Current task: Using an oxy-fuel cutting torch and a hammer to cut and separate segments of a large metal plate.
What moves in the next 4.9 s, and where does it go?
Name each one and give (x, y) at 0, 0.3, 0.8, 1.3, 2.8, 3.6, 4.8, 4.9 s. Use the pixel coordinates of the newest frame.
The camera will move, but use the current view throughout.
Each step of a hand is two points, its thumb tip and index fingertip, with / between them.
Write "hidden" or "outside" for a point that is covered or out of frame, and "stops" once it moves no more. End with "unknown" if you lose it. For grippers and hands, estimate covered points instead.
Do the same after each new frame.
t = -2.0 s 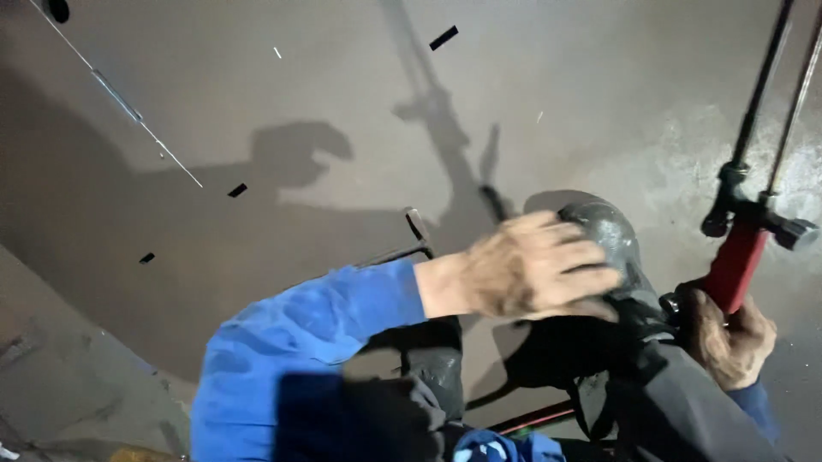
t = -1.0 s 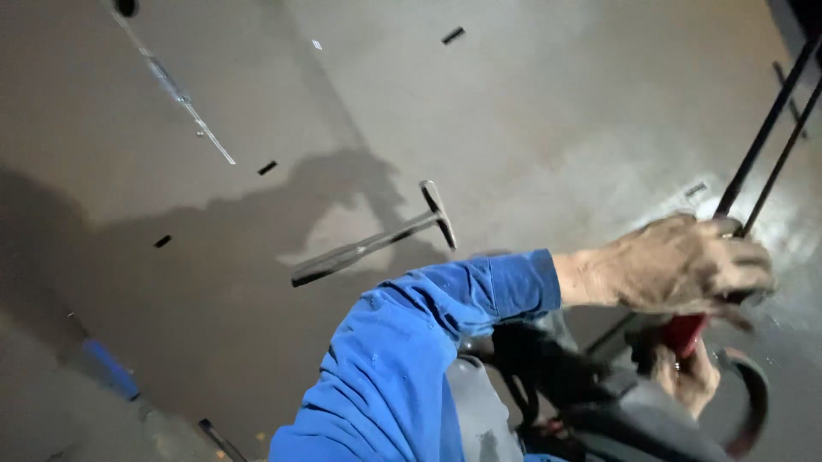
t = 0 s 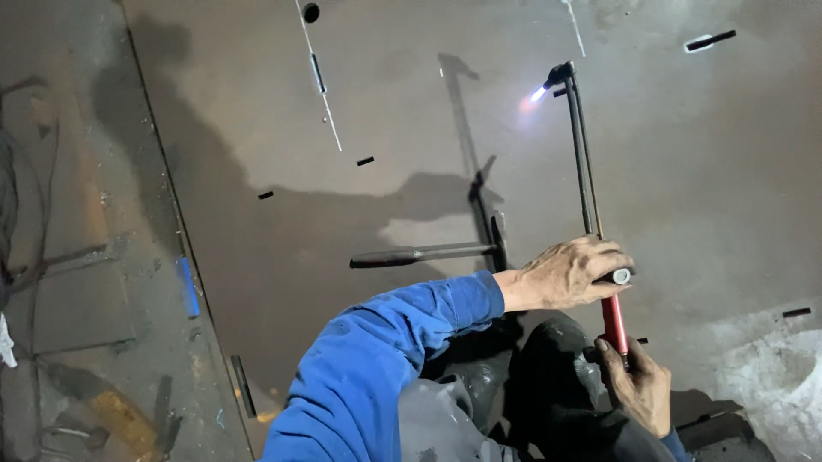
oxy-fuel cutting torch with red handle: (592, 225) (581, 224) (589, 210) (584, 190) (606, 202) (592, 208) stops
left hand: (620, 293)/(627, 267) (606, 290)/(616, 262) (616, 276)/(627, 246) (614, 256)/(621, 225) (630, 265)/(636, 241) (615, 263)/(621, 241) stops
right hand: (604, 346)/(609, 337) (597, 337)/(604, 330) (607, 327)/(611, 314) (601, 307)/(604, 303) (611, 318)/(611, 314) (599, 315)/(607, 318) stops

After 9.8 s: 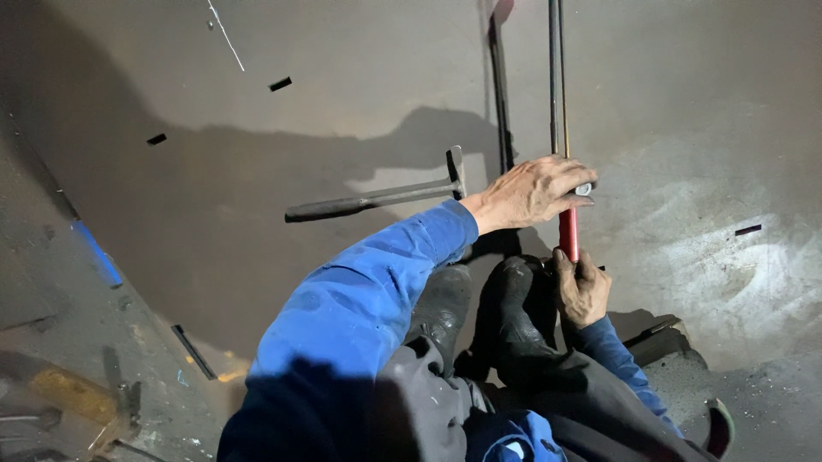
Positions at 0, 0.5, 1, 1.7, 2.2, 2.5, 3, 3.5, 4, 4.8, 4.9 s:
left hand: (586, 207)/(592, 178) (585, 207)/(591, 177) (585, 207)/(591, 177) (584, 207)/(589, 178) (583, 208)/(588, 177) (583, 208)/(588, 176) (581, 207)/(585, 177) (583, 209)/(580, 181) (582, 211)/(575, 182) (582, 212)/(569, 187) (582, 212)/(569, 186)

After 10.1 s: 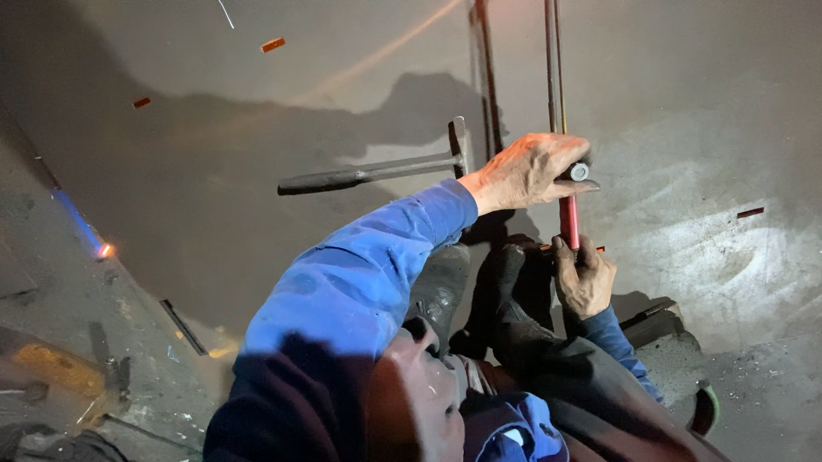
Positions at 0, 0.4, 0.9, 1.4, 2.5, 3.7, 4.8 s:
oxy-fuel cutting torch with red handle: (557, 122) (558, 121) (560, 121) (562, 121) (566, 120) (603, 130) (708, 178)
metal chipping hammer: (375, 171) (375, 171) (375, 171) (375, 171) (375, 171) (375, 171) (456, 112)
left hand: (592, 193)/(567, 164) (592, 193)/(570, 164) (595, 191)/(570, 163) (595, 192)/(573, 162) (599, 192)/(579, 163) (601, 210)/(632, 173) (407, 141)/(389, 135)
right hand: (557, 242)/(567, 238) (557, 242)/(567, 239) (557, 241)/(567, 237) (558, 241)/(568, 240) (559, 241)/(569, 239) (577, 252)/(577, 247) (636, 273)/(626, 271)

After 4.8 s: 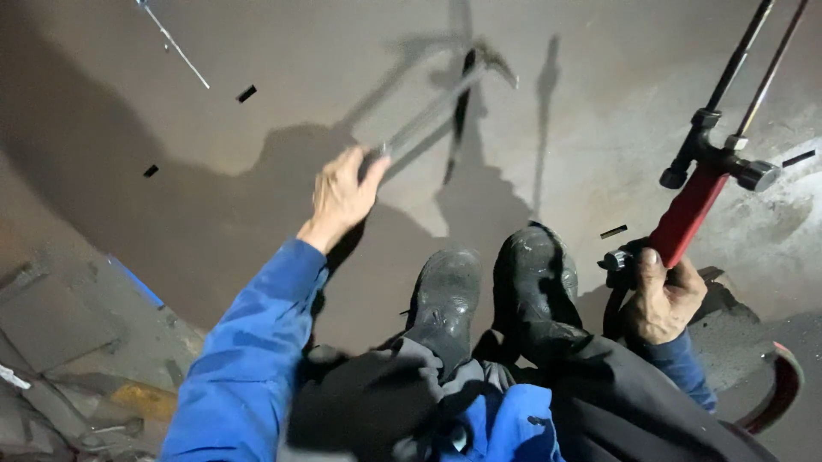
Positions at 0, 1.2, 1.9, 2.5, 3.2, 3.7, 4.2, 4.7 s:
oxy-fuel cutting torch with red handle: (722, 135) (704, 149) (680, 145) (600, 132) (656, 197) (627, 231) (439, 223) (274, 217)
metal chipping hammer: (421, 121) (362, 4) (341, 14) (215, 160) (212, 64) (29, 113) (59, 154) (59, 154)
left hand: (381, 159)/(365, 155) (346, 38)/(331, 58) (325, 77)/(323, 102) (230, 220)/(208, 230) (232, 140)/(204, 141) (55, 171)/(33, 175) (139, 213)/(104, 193) (226, 300)/(188, 256)
right hand: (650, 255)/(643, 252) (640, 262)/(633, 262) (627, 258)/(625, 253) (580, 247)/(581, 247) (611, 247)/(606, 257) (634, 278)/(632, 273) unknown

